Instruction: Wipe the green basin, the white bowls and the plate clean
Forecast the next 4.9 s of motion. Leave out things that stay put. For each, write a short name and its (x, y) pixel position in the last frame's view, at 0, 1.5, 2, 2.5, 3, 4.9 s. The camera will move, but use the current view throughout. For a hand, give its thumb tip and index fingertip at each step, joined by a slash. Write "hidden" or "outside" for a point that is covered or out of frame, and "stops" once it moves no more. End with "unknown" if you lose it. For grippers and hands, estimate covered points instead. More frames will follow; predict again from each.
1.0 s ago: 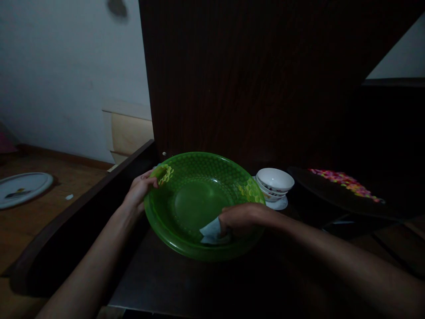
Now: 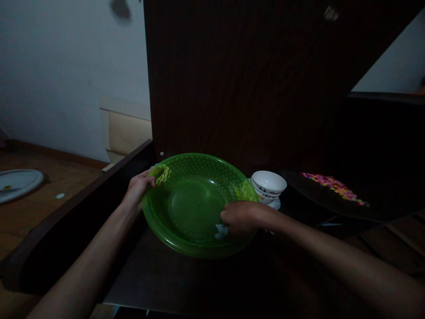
light blue cloth: (222, 231) hidden (198, 236) (231, 191) (233, 194) hidden

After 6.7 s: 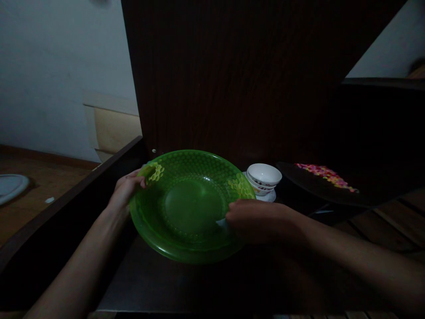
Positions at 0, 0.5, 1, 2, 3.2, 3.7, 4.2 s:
light blue cloth: (222, 223) (160, 228) (226, 220) (172, 231) (269, 243) (259, 237) (292, 216)
left hand: (146, 186)/(153, 170) (146, 187)/(153, 170) (147, 188)/(153, 171) (145, 186)/(152, 170) (213, 260)/(199, 240) (171, 251)/(179, 251) unknown
right hand: (240, 229)/(247, 239) (174, 252)/(172, 260) (249, 217)/(238, 226) (179, 236)/(188, 241) (259, 220)/(239, 211) (257, 219)/(237, 205) (300, 195)/(293, 184)

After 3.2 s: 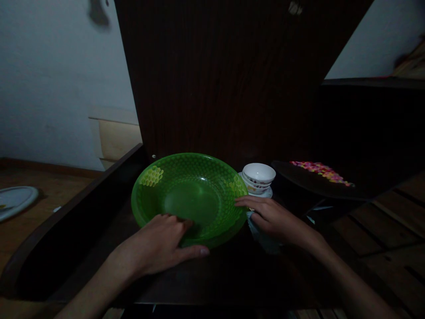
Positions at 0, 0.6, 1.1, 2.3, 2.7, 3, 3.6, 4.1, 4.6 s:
green plastic basin: (190, 199) (190, 201) hidden (183, 208) (188, 208) (189, 209) (191, 212) stops
light blue cloth: (262, 236) (252, 231) (281, 208) (258, 188) (254, 192) (249, 201) (251, 191) (238, 206) (226, 171)
left hand: (206, 251)/(196, 236) (170, 246)/(178, 247) unknown
right hand: (252, 215)/(233, 208) (251, 215)/(231, 202) (287, 189)/(280, 179) (270, 177)/(266, 171) (264, 185)/(263, 182) (256, 193)/(255, 193) (261, 189)/(258, 185) (239, 193)/(235, 193) (220, 172)/(219, 174)

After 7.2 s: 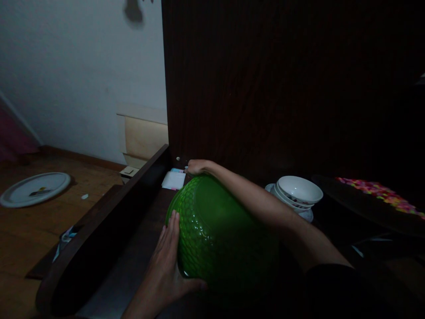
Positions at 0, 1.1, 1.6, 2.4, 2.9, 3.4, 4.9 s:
light blue cloth: (187, 169) (250, 155) (232, 165) (218, 218) (252, 162) (273, 175) (280, 243)
right hand: (183, 174)/(187, 175) (258, 137)/(250, 149) (228, 163)/(227, 174) (221, 197)/(207, 213) (256, 157)/(248, 165) (280, 156)/(276, 168) (275, 268)/(268, 240)

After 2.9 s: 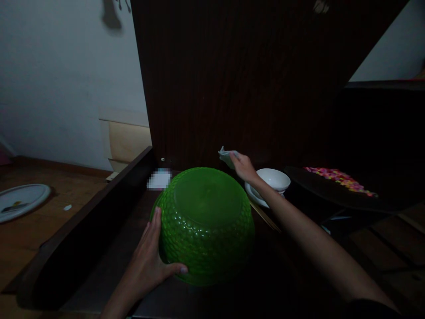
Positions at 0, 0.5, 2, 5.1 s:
light blue cloth: (228, 158) (247, 168) (253, 227) (176, 241)
right hand: (229, 153)/(226, 161) (250, 151)/(250, 162) (249, 249)/(244, 226) (179, 253)/(182, 253)

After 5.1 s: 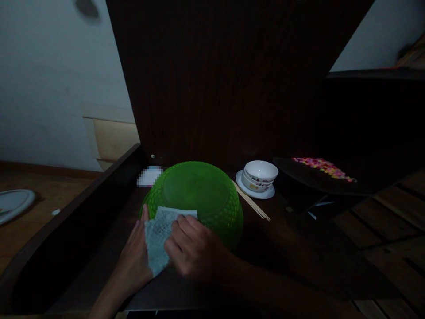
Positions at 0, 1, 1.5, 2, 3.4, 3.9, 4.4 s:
light blue cloth: (164, 235) (183, 224) (202, 228) (195, 191) (175, 251) (237, 244) (260, 219)
right hand: (167, 246)/(171, 246) (191, 229)/(182, 219) (203, 244)/(195, 230) (200, 189)/(193, 181) (176, 287)/(184, 289) (253, 246)/(232, 252) (250, 198)/(238, 187)

